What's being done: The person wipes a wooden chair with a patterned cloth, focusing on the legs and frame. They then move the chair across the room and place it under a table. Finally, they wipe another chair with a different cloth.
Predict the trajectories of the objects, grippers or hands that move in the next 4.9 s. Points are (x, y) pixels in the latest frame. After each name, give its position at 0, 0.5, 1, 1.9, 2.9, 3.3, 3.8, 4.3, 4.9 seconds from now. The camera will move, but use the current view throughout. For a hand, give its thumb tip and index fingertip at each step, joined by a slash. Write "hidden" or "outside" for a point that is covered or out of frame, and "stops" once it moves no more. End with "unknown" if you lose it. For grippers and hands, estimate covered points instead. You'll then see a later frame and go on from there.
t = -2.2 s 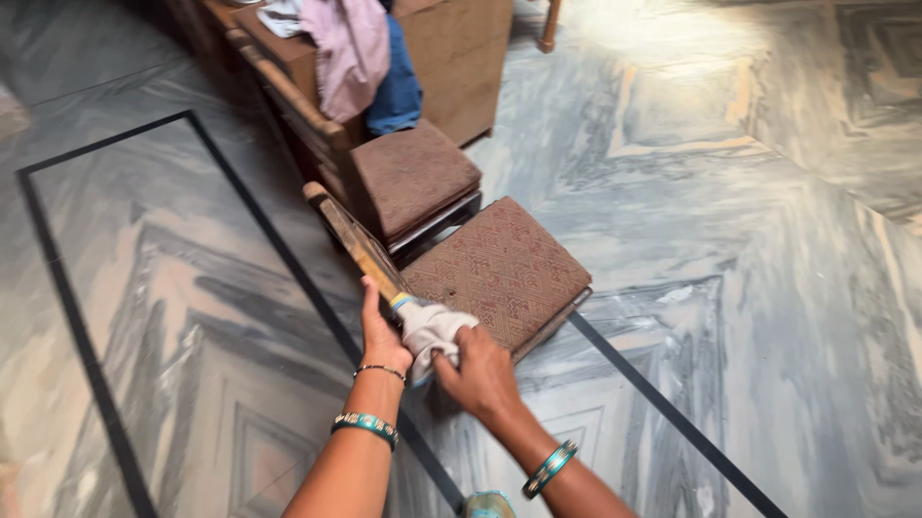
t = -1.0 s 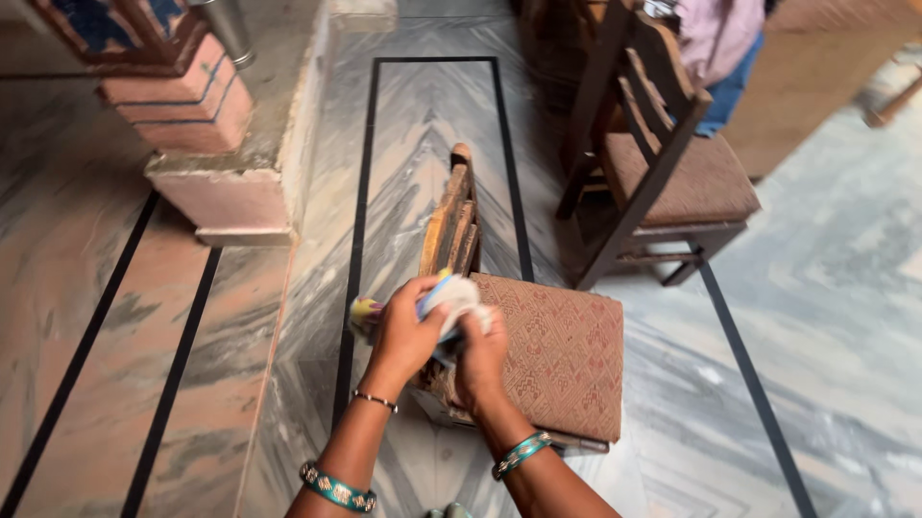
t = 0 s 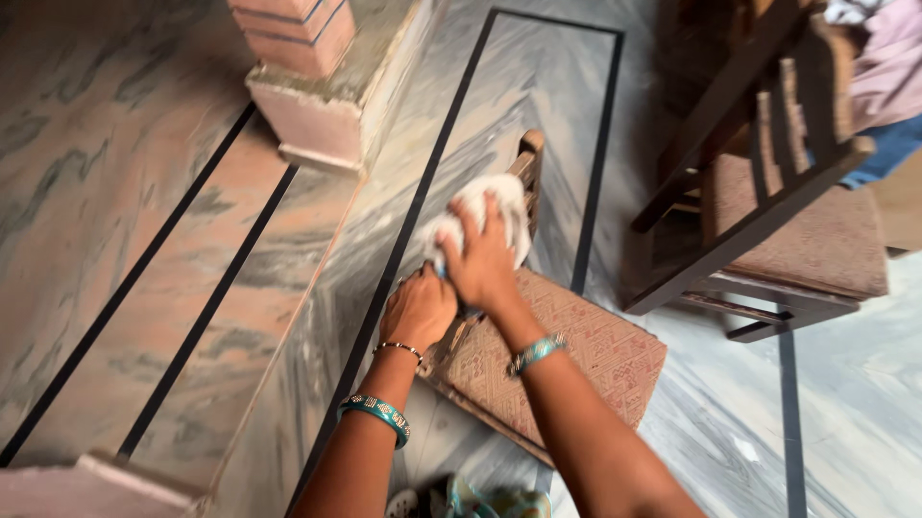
white and multicolored patterned cloth: (483, 223) (503, 210) (490, 221) (471, 264) (485, 330) (511, 293) (518, 263) (522, 247) (505, 273)
left hand: (445, 275)/(434, 273) (440, 265)/(434, 244) (428, 256)/(427, 238) (401, 256)/(411, 245) (482, 251)/(474, 253) (491, 270)/(465, 259) (490, 269)/(464, 262) (485, 265)/(460, 254) (488, 266)/(458, 248)
right hand: (444, 236)/(458, 203) (483, 173)/(494, 168) (456, 220)/(472, 196) (445, 266)/(446, 236) (479, 364)/(495, 319) (507, 336)/(500, 307) (521, 269)/(513, 241) (517, 245)/(516, 210) (493, 337)/(467, 289)

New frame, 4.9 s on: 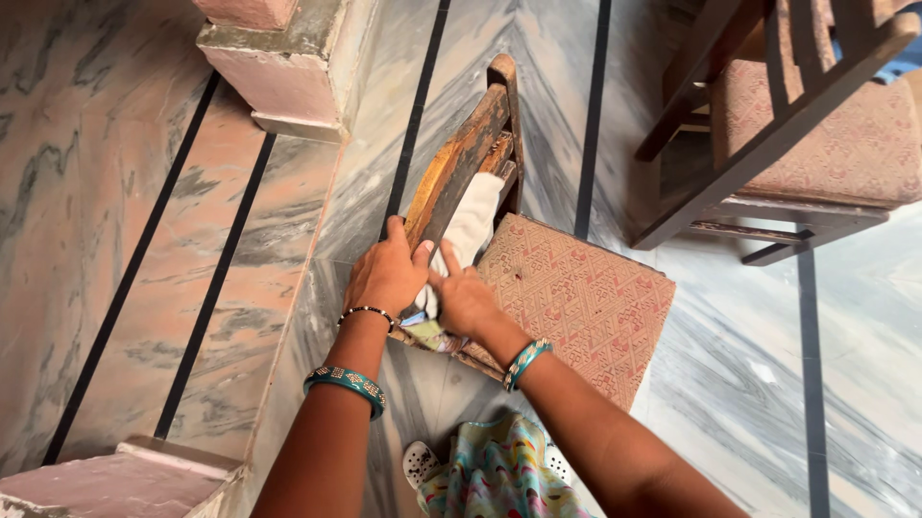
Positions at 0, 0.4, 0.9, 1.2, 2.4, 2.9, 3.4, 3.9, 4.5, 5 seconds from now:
white and multicolored patterned cloth: (458, 245) (437, 305) (471, 310) (493, 295) (467, 312) (458, 323) (429, 317) (451, 314) (481, 332) (500, 338)
left hand: (426, 242)/(395, 224) (430, 250)/(397, 232) (458, 245)/(430, 233) (389, 264)/(411, 267) (363, 274)/(402, 236) (352, 309)/(423, 271) (351, 302)/(388, 293) (372, 286)/(388, 285) (426, 366)/(414, 346) (437, 358)/(407, 340)
right hand: (448, 314)/(418, 264) (428, 387)/(419, 324) (445, 354)/(459, 296) (476, 297)/(472, 261) (414, 328)/(432, 308) (417, 321)/(418, 311) (404, 341)/(394, 322) (447, 357)/(447, 344) (458, 368)/(459, 359) (489, 378)/(478, 358)

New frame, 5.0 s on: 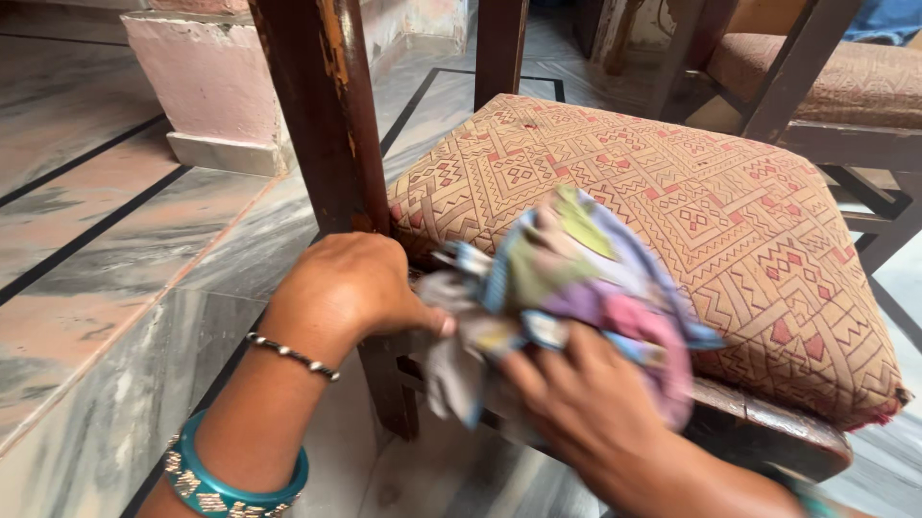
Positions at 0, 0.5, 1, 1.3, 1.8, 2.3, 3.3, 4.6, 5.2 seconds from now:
white and multicolored patterned cloth: (562, 302) (657, 343) (486, 283) (432, 303) (468, 355) (536, 379) (508, 397) (442, 345) (449, 394)
left hand: (438, 321)/(376, 297) (425, 221)/(380, 245) (379, 245)/(385, 269) (382, 268)/(427, 283) (424, 311)/(446, 320) (504, 337)/(516, 347) (443, 353)/(441, 367) (433, 346)/(416, 317) (467, 394)/(442, 377)
right hand: (550, 409)/(523, 355) (642, 433)/(622, 386) (410, 301)/(412, 281) (386, 282)/(383, 278) (421, 343)/(426, 344) (491, 400)/(494, 390) (474, 447)/(477, 385) (459, 384)/(463, 362) (479, 425)/(486, 376)

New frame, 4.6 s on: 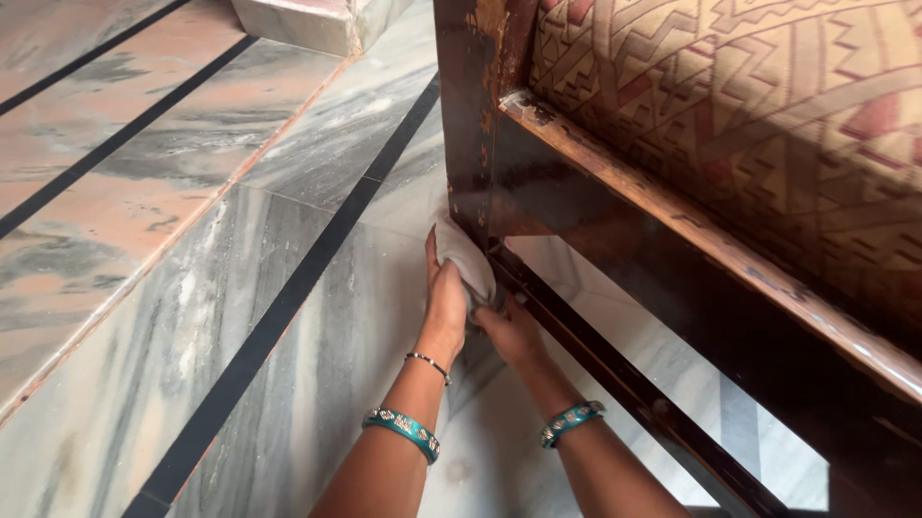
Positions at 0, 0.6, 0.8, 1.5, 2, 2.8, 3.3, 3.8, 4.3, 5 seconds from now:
wooden chair with patterned seat cushion: (735, 158) (735, 158) (735, 158) (735, 158) (735, 158) (830, 116) outside outside stops
white and multicolored patterned cloth: (467, 266) (470, 319) (488, 320) (558, 263) outside outside (799, 273) (496, 235) (585, 258) (449, 270)
left hand: (453, 268)/(439, 230) (490, 322)/(465, 299) (498, 312)/(499, 312) (524, 150)/(552, 162) unknown
right hand: (481, 313)/(489, 287) (498, 357)/(514, 306) (499, 356)/(502, 327) (557, 354)/(594, 281) unknown

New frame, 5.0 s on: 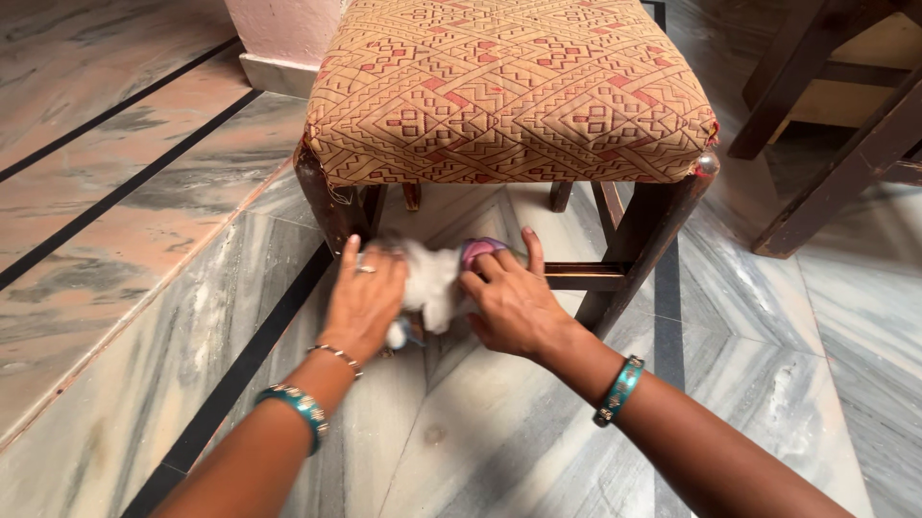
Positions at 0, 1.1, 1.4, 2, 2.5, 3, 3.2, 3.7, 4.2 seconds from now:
white and multicolored patterned cloth: (436, 278) (508, 271) (495, 233) (289, 200) (306, 258) (327, 296) (339, 297) (366, 277) (405, 327)
left hand: (393, 288)/(403, 252) (473, 288)/(489, 255) (454, 248)/(476, 212) (257, 186)/(252, 151) (296, 265)/(314, 250) (312, 289)/(328, 278) (314, 277)/(326, 267) (311, 226)/(362, 220) (381, 307)/(410, 310)
right hand: (479, 321)/(466, 271) (562, 264)/(562, 251) (562, 246)/(550, 219) (295, 243)/(332, 181) (300, 297)/(335, 232) (341, 334)/(354, 302) (374, 330)/(381, 325) (375, 313)/(403, 275) (393, 344)/(415, 306)

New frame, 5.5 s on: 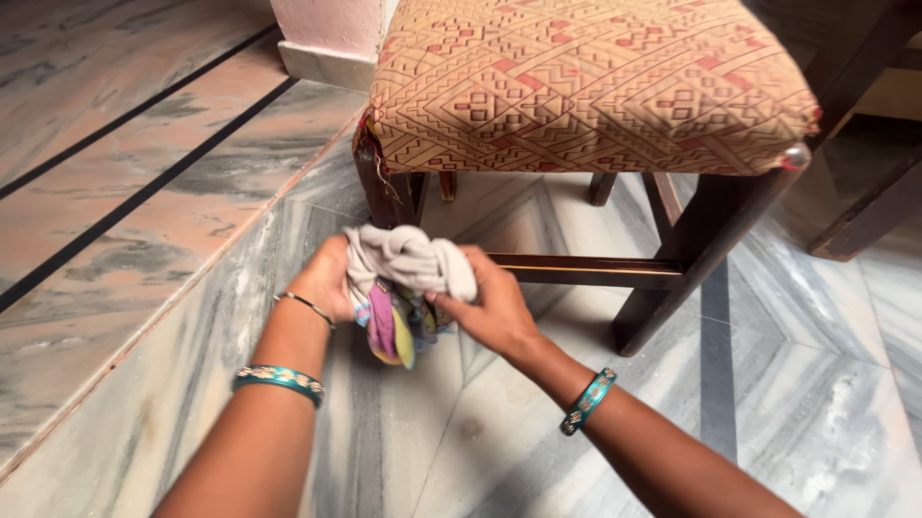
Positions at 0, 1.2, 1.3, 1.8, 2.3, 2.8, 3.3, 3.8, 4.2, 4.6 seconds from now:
white and multicolored patterned cloth: (403, 281) (735, 239) (729, 245) (746, 225) (704, 271) (693, 330) (700, 359) (693, 364) (723, 278) (752, 213)
left hand: (366, 236)/(393, 240) (742, 284)/(740, 251) (740, 286)/(740, 250) (751, 240)/(749, 227) (717, 325)/(727, 282) (698, 361)/(696, 345) (690, 382)/(683, 347) (697, 375)/(680, 362) (743, 317)/(737, 294) (748, 104)/(730, 85)
right hand: (430, 297)/(442, 255) (778, 223)/(808, 186) (770, 243)/(773, 219) (808, 212)/(791, 197) (730, 291)/(754, 264) (711, 325)/(740, 287) (692, 369)/(712, 337) (709, 387)/(719, 362) (728, 308)/(724, 234) (766, 175)/(741, 174)

